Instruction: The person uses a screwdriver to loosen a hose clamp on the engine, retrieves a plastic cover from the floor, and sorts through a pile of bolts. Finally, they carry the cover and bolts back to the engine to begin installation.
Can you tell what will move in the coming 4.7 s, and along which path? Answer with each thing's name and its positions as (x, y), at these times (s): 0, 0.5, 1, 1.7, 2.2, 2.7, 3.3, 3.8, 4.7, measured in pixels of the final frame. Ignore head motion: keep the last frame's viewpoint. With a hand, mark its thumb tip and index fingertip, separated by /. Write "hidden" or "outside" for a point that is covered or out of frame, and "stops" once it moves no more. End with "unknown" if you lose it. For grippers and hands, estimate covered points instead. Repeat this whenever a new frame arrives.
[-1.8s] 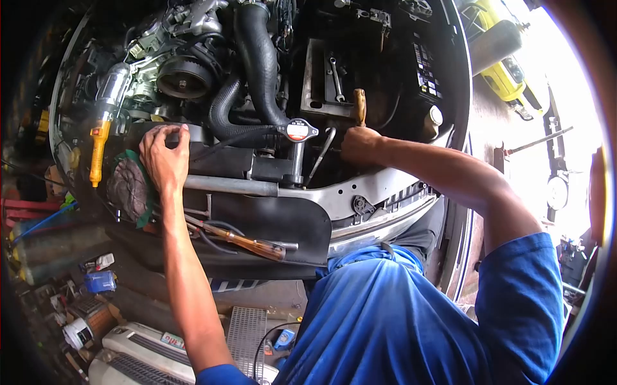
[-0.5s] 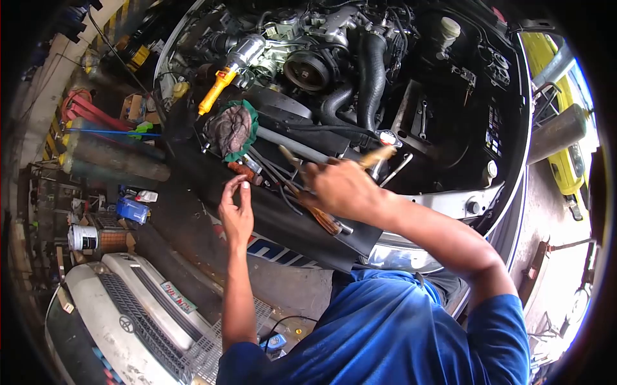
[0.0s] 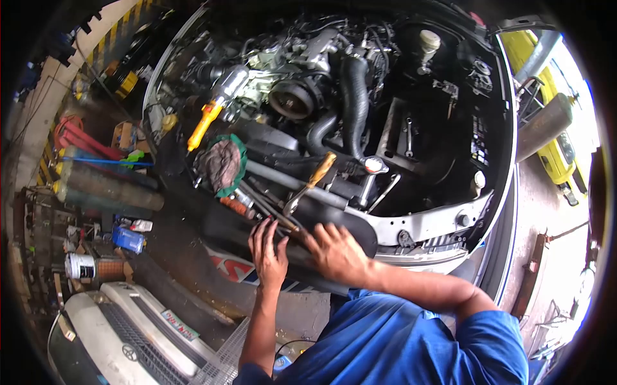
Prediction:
long screwdriver with amber handle: (286, 224) (311, 229) (424, 127) (427, 73) (426, 73) (426, 76) (422, 80) stops
left hand: (286, 237)/(275, 222) (283, 238)/(266, 219) (432, 127)/(428, 114) (455, 85)/(446, 76) (451, 84)/(446, 75) (473, 102)/(470, 89) (468, 97)/(465, 96) (470, 100)/(465, 95) (467, 100)/(460, 97)
right hand: (314, 258)/(304, 231) (353, 274)/(346, 235) (492, 155)/(479, 130) (480, 88)/(479, 88) (478, 88)/(478, 86) (483, 81)/(482, 93) (485, 89)/(481, 89) (486, 85)/(482, 91) (480, 88)/(483, 100)

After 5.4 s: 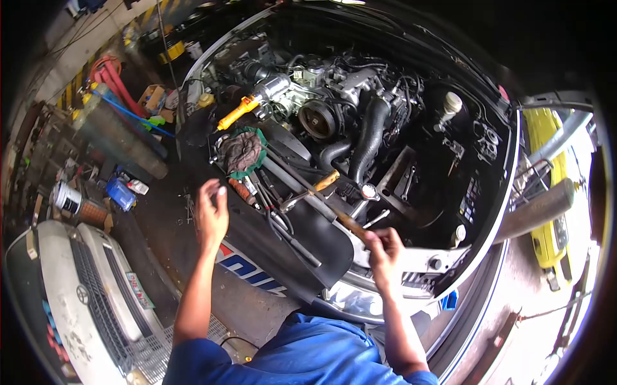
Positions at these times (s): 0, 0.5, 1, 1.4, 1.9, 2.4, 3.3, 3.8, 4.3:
long screwdriver with amber handle: (328, 205) (283, 204) (274, 209) (278, 216) stops
left hand: (222, 189)/(215, 181) (237, 221)/(232, 212) (267, 232)/(261, 214) (281, 243)/(271, 224) (398, 325)/(404, 310) (461, 286)/(467, 268) (455, 265)/(444, 252) stops
right hand: (368, 232)/(370, 239) (296, 242)/(297, 222) (284, 255)/(294, 229) (387, 310)/(402, 299) (401, 360)/(402, 358) (407, 383)/(404, 383) (470, 368)/(467, 368) (465, 364)/(463, 366) (490, 314)/(487, 316)

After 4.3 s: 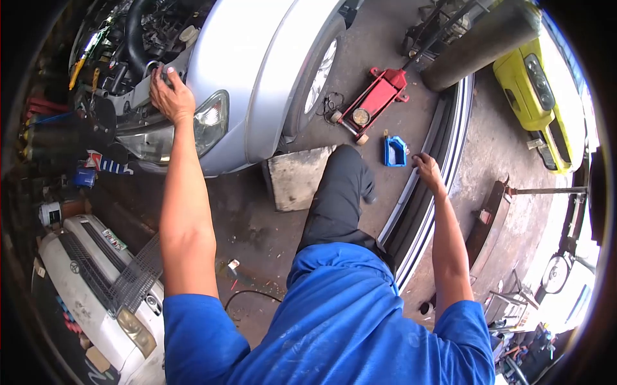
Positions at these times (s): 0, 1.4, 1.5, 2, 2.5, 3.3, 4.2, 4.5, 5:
left hand: (172, 67)/(162, 65) (220, 221)/(209, 213) (232, 260)/(226, 257) (239, 288)/(242, 288) (229, 288)/(232, 287) (241, 284)/(244, 283) (193, 267)/(198, 267) (158, 251)/(162, 251) (134, 262)/(137, 260)
right hand: (416, 155)/(414, 159) (197, 39)/(219, 9) (195, 41)/(218, 10) (224, 29)/(225, 17) (212, 35)/(226, 5) (208, 38)/(224, 12) (108, 124)/(105, 98) (108, 123)/(107, 104) (119, 115)/(123, 96)

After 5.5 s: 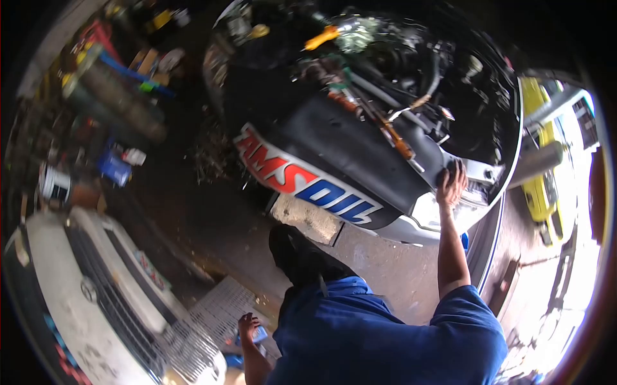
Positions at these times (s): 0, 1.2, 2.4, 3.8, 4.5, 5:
work light with orange handle: (337, 32) (337, 32) (337, 32) (327, 30) (322, 22) (298, 17)
left hand: (252, 312)/(255, 311) (384, 50)/(386, 51) (372, 47)/(373, 50) (325, 30)/(314, 26) (320, 21)/(312, 16) (286, 9)/(290, 4)
right hand: (447, 170)/(457, 160) (454, 142)/(455, 147) (458, 147)/(457, 149) (456, 150)/(456, 154) stops

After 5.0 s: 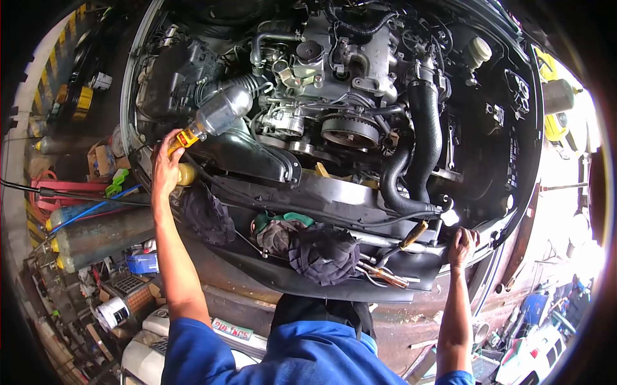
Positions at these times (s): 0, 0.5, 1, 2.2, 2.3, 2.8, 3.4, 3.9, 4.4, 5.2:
work light with orange handle: (202, 126) (213, 117) (219, 120) stops
black plastic timing cover: hidden hidden hidden hidden hidden hidden hidden (402, 211) (402, 211) (401, 228)
left hand: (180, 147)/(178, 129) (200, 131)/(192, 111) (362, 174)/(350, 173) (368, 169)/(356, 158) (365, 171)/(358, 160) (389, 270)/(397, 264) (471, 295)/(477, 285) (476, 257)/(486, 245) (478, 259)/(485, 246) (471, 254)/(488, 245)
right hand: (459, 229)/(459, 228) (459, 230)/(458, 228) (460, 230)/(460, 228) (461, 230)/(460, 228) (461, 231)/(461, 228) (462, 235)/(460, 235) (391, 330)/(391, 330) (388, 323)/(385, 323) (394, 254)/(391, 253) (398, 234)/(395, 232)

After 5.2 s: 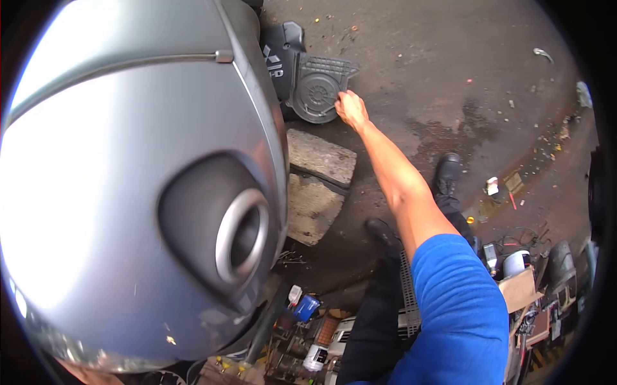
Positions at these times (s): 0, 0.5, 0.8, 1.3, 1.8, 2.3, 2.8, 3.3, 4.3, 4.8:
black plastic timing cover: (320, 89) (471, 300) outside outside outside outside outside outside outside (152, 383)
handful of small bolts: hidden (451, 307) outside hidden hidden hidden hidden hidden (182, 348) hidden
right hand: (337, 97)/(336, 99) (481, 306)/(484, 294) outside outside outside outside outside outside stops

